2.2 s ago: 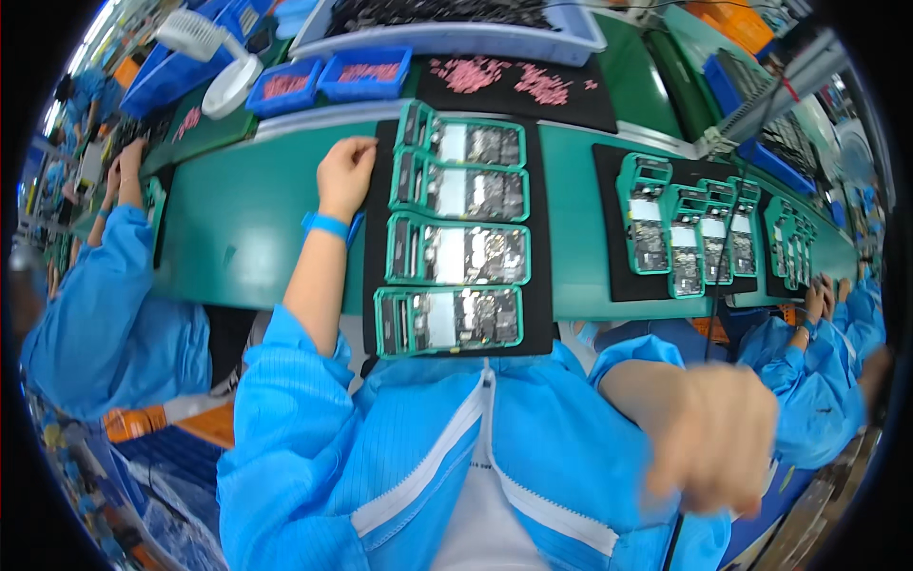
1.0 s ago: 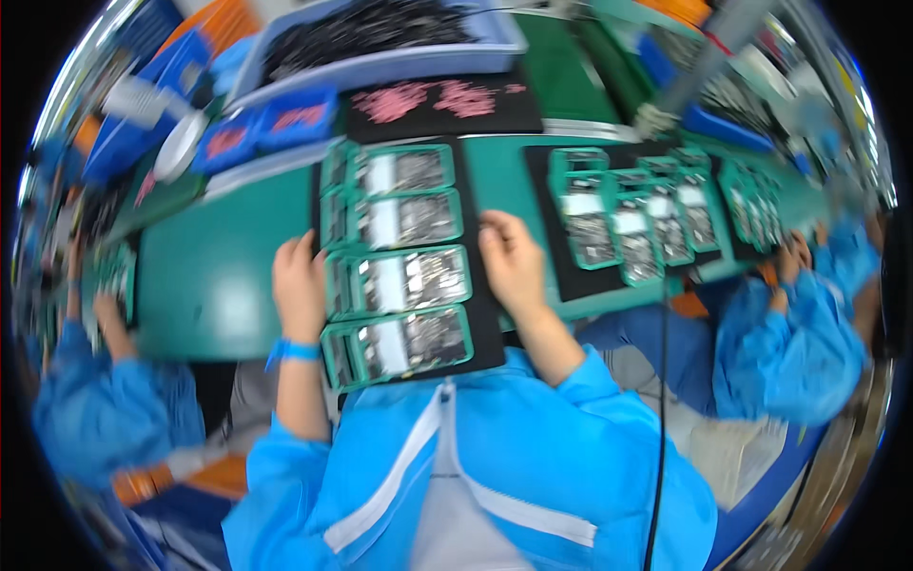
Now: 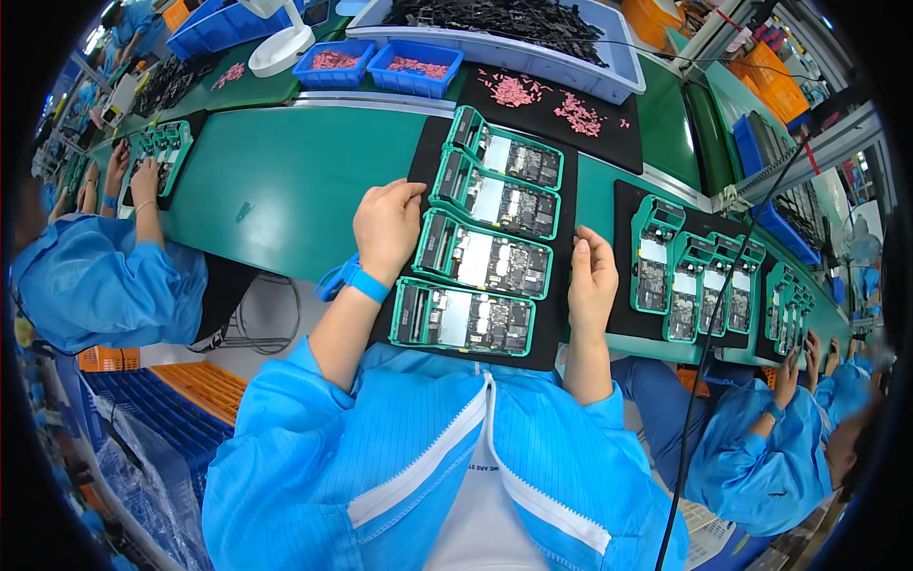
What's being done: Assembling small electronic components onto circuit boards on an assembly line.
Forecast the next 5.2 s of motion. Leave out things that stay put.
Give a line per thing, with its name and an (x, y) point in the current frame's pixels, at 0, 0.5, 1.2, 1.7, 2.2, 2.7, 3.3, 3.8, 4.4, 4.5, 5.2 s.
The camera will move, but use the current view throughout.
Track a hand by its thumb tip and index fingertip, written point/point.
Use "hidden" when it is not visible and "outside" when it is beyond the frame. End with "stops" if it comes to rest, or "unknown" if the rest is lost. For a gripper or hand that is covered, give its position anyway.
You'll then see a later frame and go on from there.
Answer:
black tray with four green device housings: (157, 157) (157, 157) (157, 157) (157, 157) (157, 157) (157, 157) (157, 157) (251, 168) (283, 188) (290, 189) (337, 191)
left hand: (416, 197)/(420, 188) (418, 201)/(421, 186) (461, 563)/(468, 555) outside outside outside (191, 159)/(191, 159) (214, 137)/(197, 153) (208, 232)/(205, 234) (228, 258)/(230, 252) (259, 352)/(259, 340)
right hand: (582, 243)/(582, 228) (580, 249)/(587, 237) (583, 250)/(588, 239) (581, 249)/(586, 240) (578, 252)/(582, 244) (580, 250)/(584, 241) (582, 258)/(585, 247) (588, 261)/(591, 253) (581, 253)/(585, 244) (582, 254)/(586, 245) (517, 109)/(518, 103)

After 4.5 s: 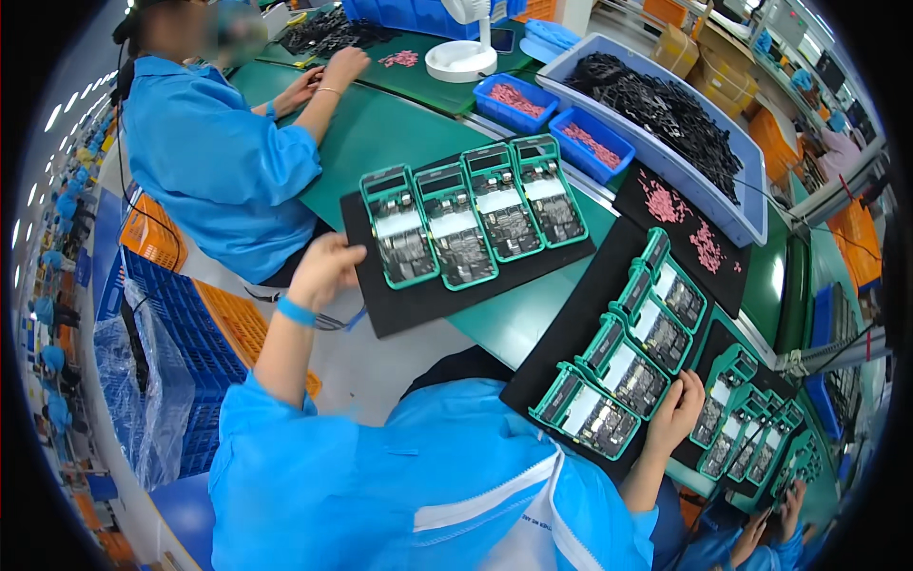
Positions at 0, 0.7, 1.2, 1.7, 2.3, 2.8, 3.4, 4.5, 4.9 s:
black tray with four green device housings: (471, 226) (514, 250) stops
left hand: (362, 251)/(362, 244) (395, 375)/(394, 361) (636, 171)/(633, 169) (631, 181)/(629, 178) (630, 180)/(628, 176) (577, 184)/(575, 182) (538, 206)/(538, 204) (542, 233)/(538, 229) (535, 231)/(538, 229)
right hand: (678, 383)/(683, 375) (676, 238)/(678, 232) (656, 218)/(656, 213) (658, 228)/(664, 227) (666, 225)/(670, 227) (610, 205)/(610, 205) (578, 205)/(580, 205) (590, 224)/(578, 213) (606, 223)/(589, 205)

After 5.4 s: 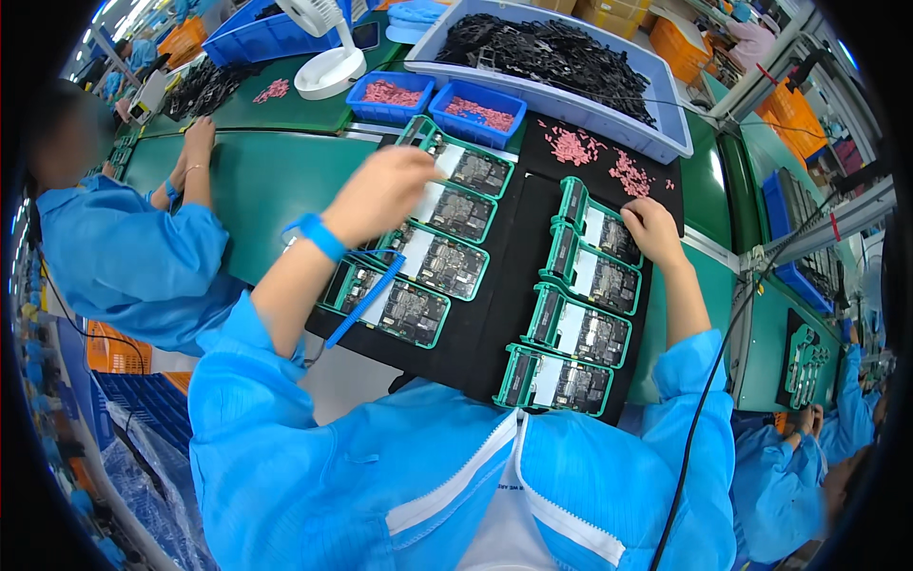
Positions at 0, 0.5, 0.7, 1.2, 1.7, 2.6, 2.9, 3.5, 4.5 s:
black tray with four green device housings: (578, 307) (577, 305) (572, 302) (639, 318) (701, 344) (668, 325) stops
black tray with four green device housings: (428, 246) (422, 243) (419, 248) (388, 238) (384, 240) (440, 261) (435, 252) stops
left hand: (418, 192)/(434, 175) (344, 188)/(348, 171) (357, 188)/(363, 169) (335, 193)/(339, 166) (324, 190)/(330, 170) (387, 201)/(389, 180) (358, 170)/(376, 163) (228, 59)/(265, 39) (515, 150)/(517, 145)
right hand: (622, 213)/(627, 210) (599, 219)/(624, 207) (603, 220)/(630, 210) (724, 306)/(731, 321) (757, 349)/(757, 370) (525, 265)/(537, 250) (424, 277)/(434, 280) (457, 207)/(459, 202) (532, 157)/(534, 154)

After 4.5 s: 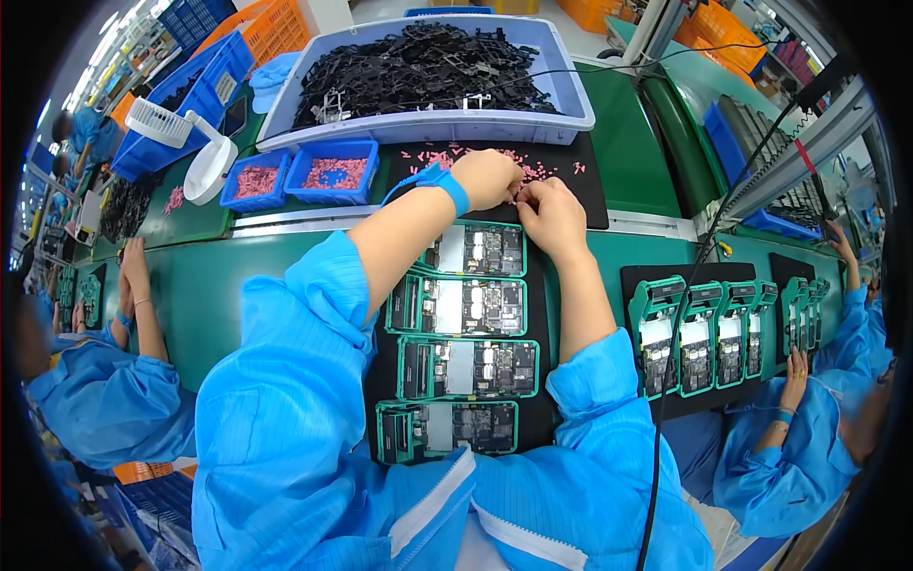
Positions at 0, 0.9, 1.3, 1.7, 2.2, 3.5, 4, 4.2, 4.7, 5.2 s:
left hand: (507, 198)/(506, 192) (494, 218)/(490, 214) (493, 227)/(489, 225) (491, 225)/(487, 224) (480, 236)/(488, 231) (500, 191)/(495, 186) (503, 200)/(499, 195) (516, 277)/(510, 271) (501, 330)/(499, 327) (498, 348)/(493, 345)
right hand: (527, 203)/(529, 198) (526, 203)/(530, 202) (525, 203)/(527, 203) (536, 209)/(536, 209) (512, 279)/(514, 279) (520, 200)/(524, 199) (557, 277)/(562, 278) (553, 338)/(560, 337) (547, 338)/(552, 337) (553, 341)/(556, 340)

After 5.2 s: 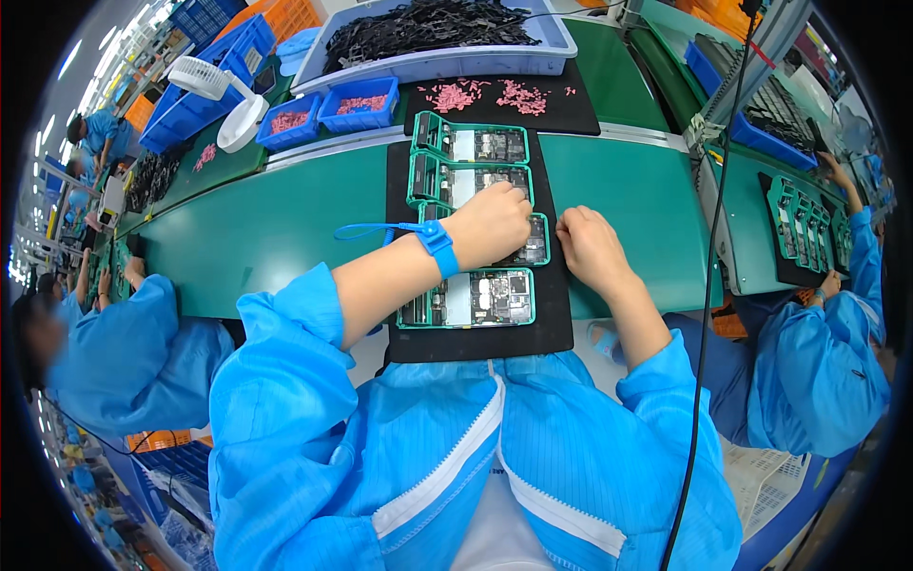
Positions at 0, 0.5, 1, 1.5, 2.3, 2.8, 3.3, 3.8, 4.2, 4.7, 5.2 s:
black tray with four green device housings: (475, 236) (475, 236) (475, 236) (475, 236) (546, 234) (689, 236) (687, 229) (693, 224) stops
left hand: (511, 234)/(507, 232) (401, 143)/(400, 140) (391, 169)/(394, 162) (392, 168)/(394, 161) (375, 173)/(377, 168) (385, 170)/(385, 166) (393, 162)/(392, 161) (443, 133)/(438, 125) (514, 117)/(512, 117) (473, 132)/(473, 132) (461, 204)/(457, 207)
right hand: (565, 232)/(567, 231) (519, 275)/(522, 272) (530, 286)/(521, 277) (561, 194)/(557, 184) (640, 191)/(651, 188) (762, 261)/(767, 268) (690, 267)/(677, 251) (644, 227)/(640, 213) (548, 126)/(550, 121) (519, 129)/(509, 120) (537, 127)/(525, 114)

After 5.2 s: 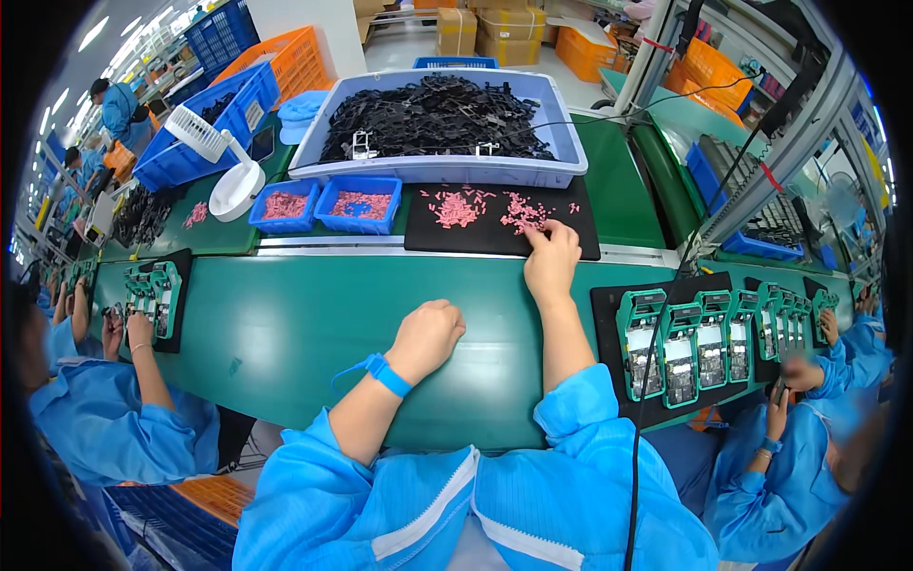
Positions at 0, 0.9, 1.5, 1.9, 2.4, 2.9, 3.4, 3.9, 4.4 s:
black tray with four green device housings: (154, 300) (154, 300) (154, 300) (154, 300) (154, 300) (154, 300) (154, 300) (154, 300) (259, 307)
left hand: (458, 328)/(454, 329) (461, 327)/(457, 328) (432, 327)/(430, 327) (425, 408)/(421, 406) (392, 379)/(392, 384) (397, 379)/(394, 382) (400, 373)/(399, 376) (305, 378)/(302, 376) (202, 288)/(202, 290)
right hand: (537, 245)/(527, 230) (515, 274)/(519, 275) (511, 275)/(518, 276) (519, 257)/(529, 254) (510, 257)/(534, 255) (515, 256)/(536, 259) (524, 250)/(541, 246) (535, 258)/(539, 256) (531, 268)/(537, 269)

